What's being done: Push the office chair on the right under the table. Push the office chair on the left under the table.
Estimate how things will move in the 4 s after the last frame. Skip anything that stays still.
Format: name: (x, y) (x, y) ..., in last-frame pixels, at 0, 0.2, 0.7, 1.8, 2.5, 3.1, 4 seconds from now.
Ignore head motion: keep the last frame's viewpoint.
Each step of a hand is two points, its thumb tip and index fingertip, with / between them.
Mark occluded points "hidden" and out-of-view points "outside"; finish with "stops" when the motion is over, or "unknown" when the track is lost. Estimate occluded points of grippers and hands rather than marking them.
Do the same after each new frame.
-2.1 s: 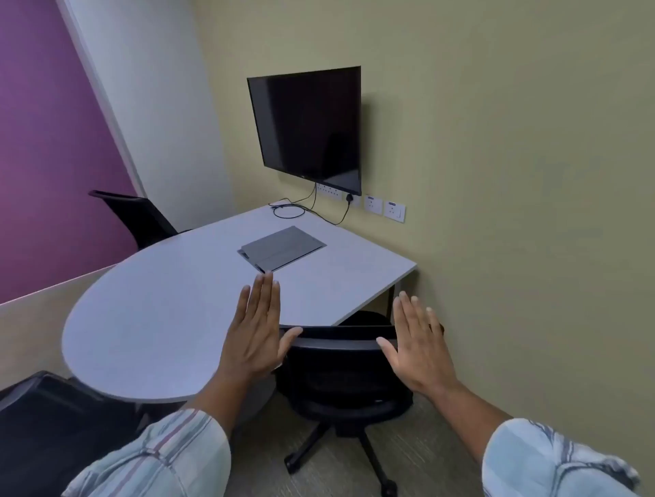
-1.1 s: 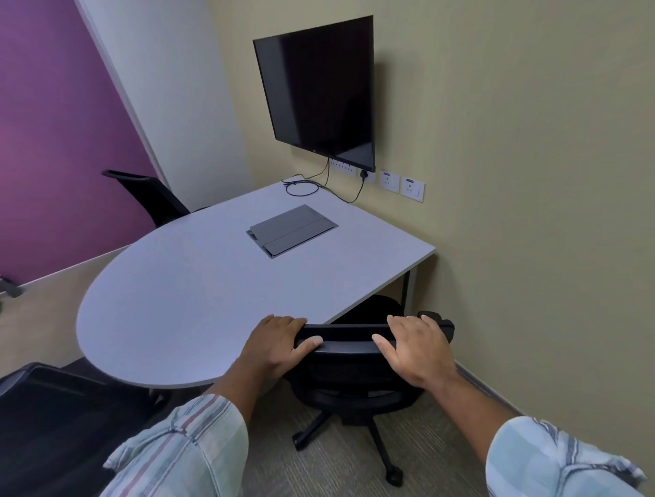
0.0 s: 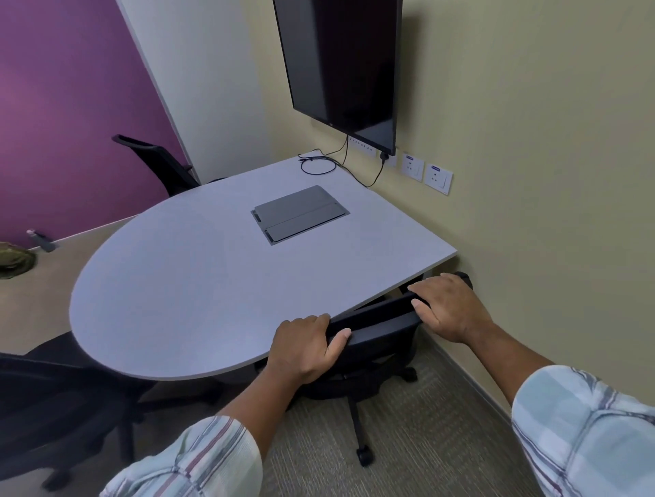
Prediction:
black office chair: (364, 359) (368, 347) (372, 330) (343, 330) (343, 330) (343, 330) hidden
left hand: (344, 327)/(319, 337) (351, 316)/(326, 328) (358, 298)/(333, 309) (363, 287)/(331, 266) (201, 294)/(169, 254) outside outside
right hand: (417, 301)/(416, 294) (423, 286)/(417, 281) (422, 267)/(416, 264) (393, 267)/(406, 242) (264, 262)/(292, 223) (44, 314)/(95, 262) outside

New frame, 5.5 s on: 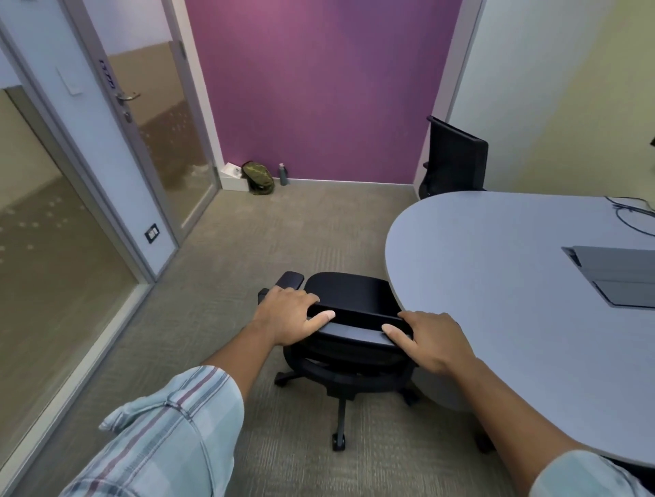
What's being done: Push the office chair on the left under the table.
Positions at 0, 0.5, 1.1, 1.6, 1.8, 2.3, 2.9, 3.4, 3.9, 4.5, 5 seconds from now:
black office chair: (348, 338) (349, 330) (352, 315) (356, 308) (353, 307) (354, 300) (348, 301) (345, 299) (350, 294) stops
left hand: (331, 309)/(312, 305) (331, 284)/(317, 286) (323, 257)/(309, 262) (312, 240)/(315, 243) (300, 232)/(307, 234) (291, 217)/(298, 220) (288, 204)/(300, 205) (289, 194)/(303, 196) (290, 186)/(303, 192) (292, 183)/(305, 189) (298, 184)/(311, 190)
right hand: (385, 322)/(399, 324) (383, 300)/(401, 314) (369, 279)/(390, 297) (349, 267)/(367, 285) (330, 259)/(346, 278) (302, 240)/(314, 263) (285, 235)/(314, 246) (276, 220)/(304, 235) (280, 200)/(286, 226) (279, 195)/(276, 217) (287, 195)/(288, 220)

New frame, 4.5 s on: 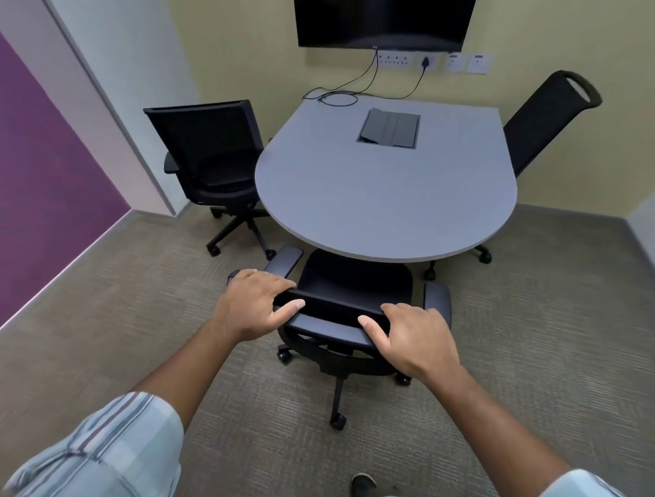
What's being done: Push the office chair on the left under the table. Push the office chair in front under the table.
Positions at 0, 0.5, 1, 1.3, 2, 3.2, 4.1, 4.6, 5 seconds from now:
black office chair: (346, 318) (351, 311) (323, 318) (321, 322) (349, 304) (349, 304) hidden hidden hidden
left hand: (299, 297)/(290, 286) (307, 286)/(297, 279) (304, 273)/(292, 275) (306, 277)/(296, 271) (289, 280)/(278, 242) (140, 194)/(126, 171) (142, 129)/(132, 118) (151, 103)/(146, 93) (166, 95)/(165, 96)
right hand: (364, 313)/(394, 333) (373, 299)/(400, 316) (362, 288)/(383, 294) (364, 290)/(385, 296) (340, 286)/(371, 254) (167, 169)/(203, 152) (174, 117)/(198, 107) (176, 86)/(206, 83) (190, 84)/(217, 82)

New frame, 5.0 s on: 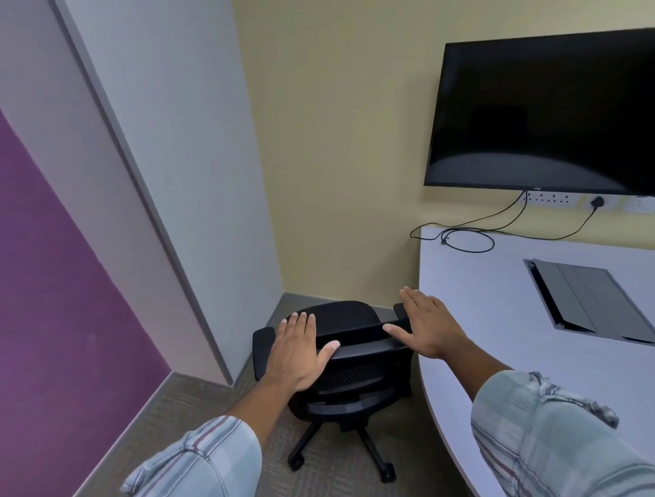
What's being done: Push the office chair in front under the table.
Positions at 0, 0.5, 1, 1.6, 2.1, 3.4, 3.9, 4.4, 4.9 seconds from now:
black office chair: (353, 364) (347, 356) (339, 356) (322, 348) (324, 333) (353, 292) (359, 270) (363, 255) (373, 245)
left hand: (337, 339)/(308, 314) (336, 335)/(319, 328) (312, 329)/(305, 327) (278, 315)/(281, 311) (280, 298)/(288, 295) (324, 256)/(332, 257) (337, 235)/(346, 239) (354, 227)/(364, 229) (375, 221)/(384, 224)
right hand: (388, 323)/(403, 291) (387, 326)/(400, 325) (367, 332)/(391, 340) (323, 332)/(349, 346) (316, 318)/(341, 339) (342, 281)/(355, 302) (342, 261)/(350, 281) (352, 245)/(354, 264) (369, 236)/(369, 256)

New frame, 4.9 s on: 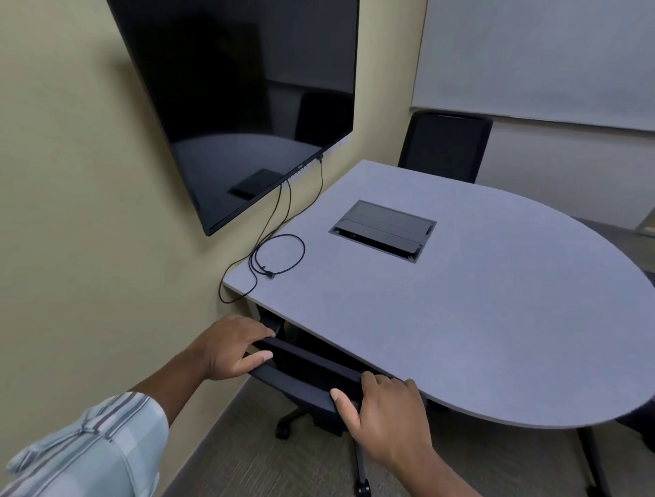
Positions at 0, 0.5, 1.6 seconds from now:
black office chair: (307, 379) (305, 346) (318, 368)
left hand: (270, 349)/(271, 335) (270, 314)/(272, 307) (313, 326)/(296, 306)
right hand: (338, 385)/(373, 408) (326, 355)/(357, 379) (331, 357)/(357, 324)

